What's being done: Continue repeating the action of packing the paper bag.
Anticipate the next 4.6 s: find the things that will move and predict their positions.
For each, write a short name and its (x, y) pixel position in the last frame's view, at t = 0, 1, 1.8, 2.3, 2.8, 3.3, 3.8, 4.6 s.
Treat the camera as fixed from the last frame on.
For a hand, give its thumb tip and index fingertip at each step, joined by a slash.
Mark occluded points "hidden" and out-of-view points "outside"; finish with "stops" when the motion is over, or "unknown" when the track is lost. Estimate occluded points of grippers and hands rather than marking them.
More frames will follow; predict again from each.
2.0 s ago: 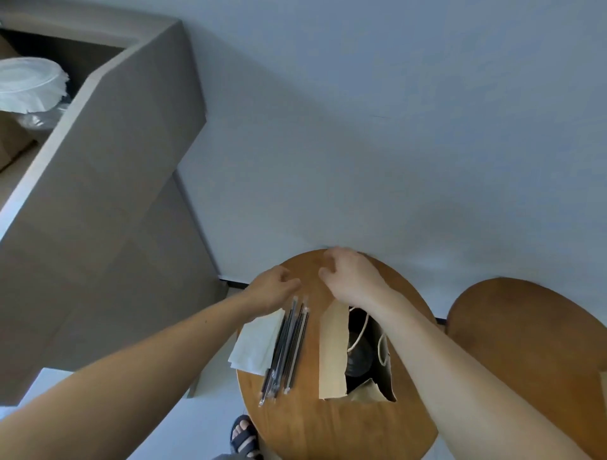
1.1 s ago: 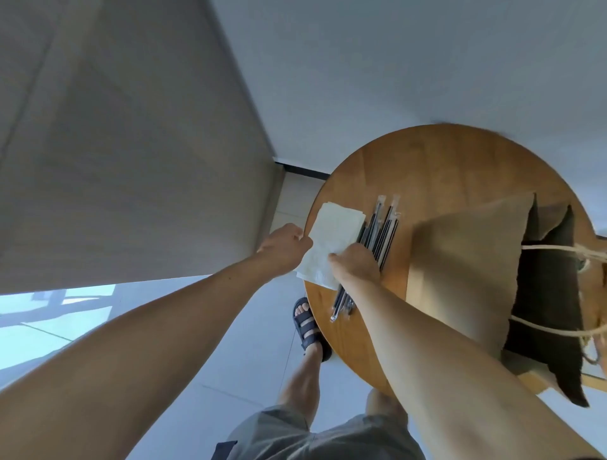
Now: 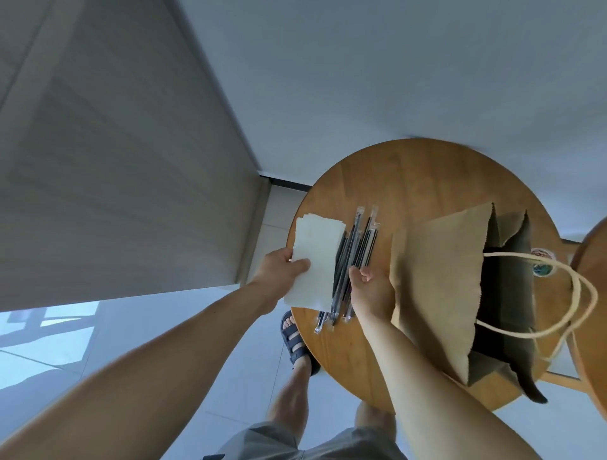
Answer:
brown paper bag with handles: (460, 296) (460, 296) (460, 296) (460, 296) (457, 299) (449, 313) (458, 294) (458, 306)
white paper napkin: (315, 261) (331, 230) (483, 178) outside (580, 130) (451, 232) (428, 280) (454, 315)
wrapped black straw: (361, 266) (343, 256) (530, 201) outside outside (479, 235) (438, 279) (480, 326)
left hand: (307, 260)/(307, 261) (329, 249)/(336, 248) (553, 191)/(551, 181) (558, 214)/(542, 168) (457, 294)/(436, 302) (411, 292)/(418, 310) (407, 286)/(413, 296) (431, 287)/(426, 297)
right hand: (355, 266)/(361, 271) (337, 260)/(341, 259) (523, 244)/(527, 194) outside outside (481, 265)/(474, 252) (446, 297)/(434, 287) (481, 255)/(487, 241)

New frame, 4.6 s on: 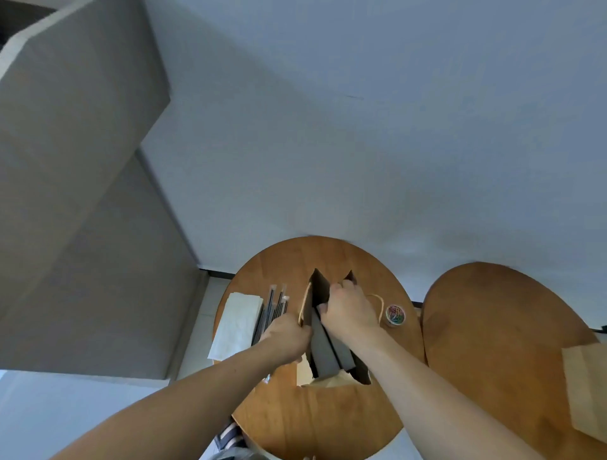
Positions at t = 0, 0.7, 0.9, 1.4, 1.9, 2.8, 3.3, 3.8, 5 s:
brown paper bag with handles: (330, 341) (323, 332) (326, 334) (336, 351) (341, 352) (343, 338) (340, 341) (345, 340) (344, 350)
left hand: (304, 325)/(303, 334) (349, 374)/(340, 353) (339, 349)/(326, 352) (330, 331)/(334, 334) (340, 333)/(332, 331) (344, 305)/(336, 313) (342, 304)/(334, 309) (344, 309)/(333, 314) (353, 329)/(348, 326)
right hand: (323, 298)/(331, 292) (345, 310)/(335, 322) (348, 327)/(337, 324) (370, 336)/(373, 340) (369, 336)/(375, 343) (396, 345)/(404, 358) (390, 347)/(390, 359) (412, 299)/(415, 294) (367, 319)/(366, 317)

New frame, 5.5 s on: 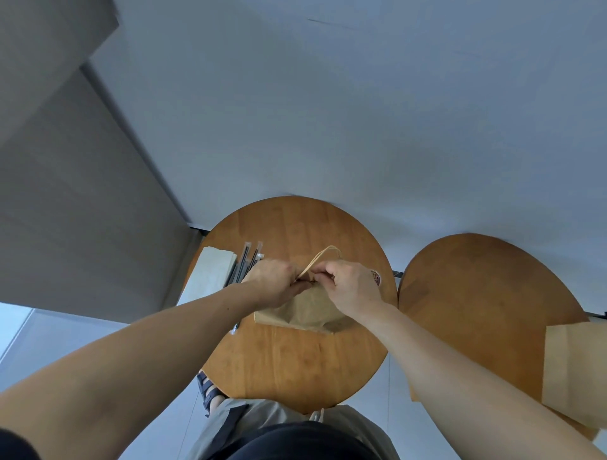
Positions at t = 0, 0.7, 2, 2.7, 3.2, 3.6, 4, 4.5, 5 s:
brown paper bag with handles: (303, 307) (301, 306) (302, 308) (300, 296) (23, 270) hidden hidden hidden hidden
red paper clip: hidden hidden (306, 293) (300, 262) (69, 75) hidden hidden hidden hidden
left hand: (311, 278)/(307, 279) (306, 278)/(304, 280) (265, 292)/(278, 283) (253, 272)/(256, 268) outside unknown
right hand: (316, 273)/(310, 270) (311, 273)/(311, 275) (342, 317)/(346, 283) (355, 268)/(352, 269) (264, 109)/(271, 115) unknown

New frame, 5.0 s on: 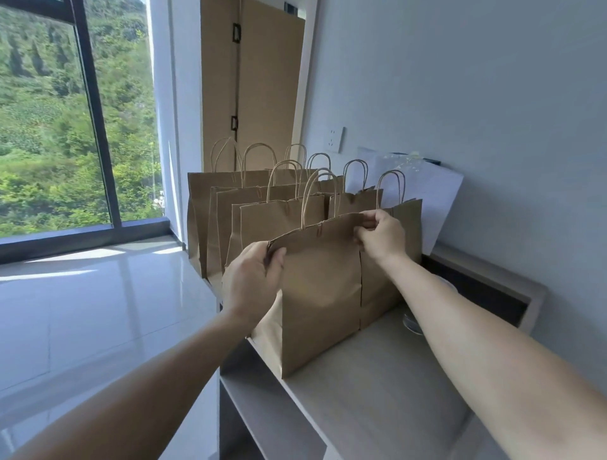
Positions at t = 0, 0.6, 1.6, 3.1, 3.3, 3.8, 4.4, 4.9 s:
brown paper bag with handles: (315, 292) (320, 297) (343, 316) stops
left hand: (278, 250)/(264, 271) (294, 240)/(277, 202) outside unknown
right hand: (356, 231)/(356, 220) (362, 223)/(363, 213) outside unknown

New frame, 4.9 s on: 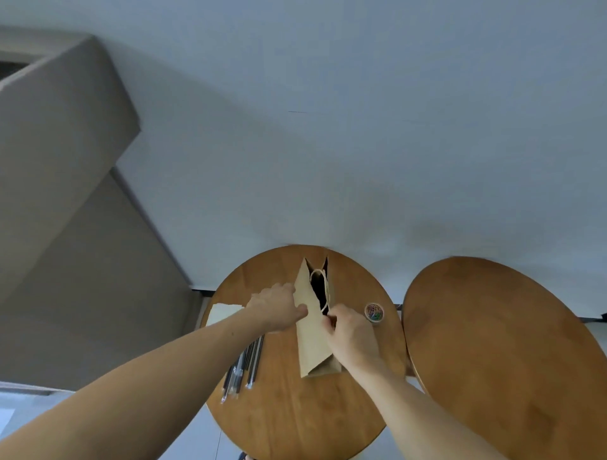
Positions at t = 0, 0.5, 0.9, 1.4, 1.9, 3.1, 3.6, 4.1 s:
brown paper bag with handles: (316, 321) (327, 313) (325, 315) (319, 309) stops
clear plastic cup with white lid: outside outside outside outside outside outside outside (190, 58)
left hand: (306, 304)/(290, 290) (323, 307)/(309, 309) (274, 312)/(276, 319) (321, 317)/(300, 280) (258, 216)/(236, 194) outside outside (105, 59)/(82, 12)
right hand: (328, 314)/(330, 317) (339, 306)/(348, 303) (362, 306)/(367, 297) (345, 315)/(347, 281) (298, 231)/(305, 208) outside outside (119, 22)/outside

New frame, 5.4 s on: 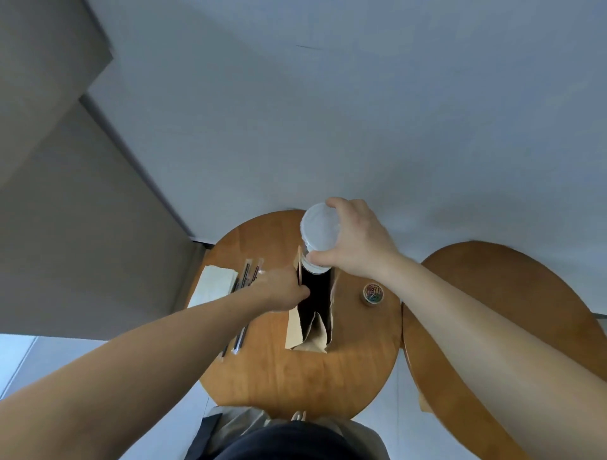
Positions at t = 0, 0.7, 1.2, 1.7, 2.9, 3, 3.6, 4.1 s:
brown paper bag with handles: (312, 308) (322, 303) (322, 303) (329, 305) (317, 306) stops
clear plastic cup with white lid: (321, 235) (323, 302) (309, 303) (310, 302) (307, 305) hidden hidden hidden
left hand: (304, 288)/(291, 297) (282, 292)/(280, 306) (279, 288)/(275, 300) (277, 285)/(273, 295) (218, 235)/(210, 229) (205, 244)/(198, 246) (188, 280)/(185, 281) (184, 284)/(182, 280)
right hand: (308, 258)/(327, 202) (312, 320)/(323, 269) (300, 322)/(313, 280) (303, 321)/(315, 283) (249, 237)/(257, 226) (237, 246)/(243, 253) (217, 302)/(224, 310) (223, 300)/(226, 313)

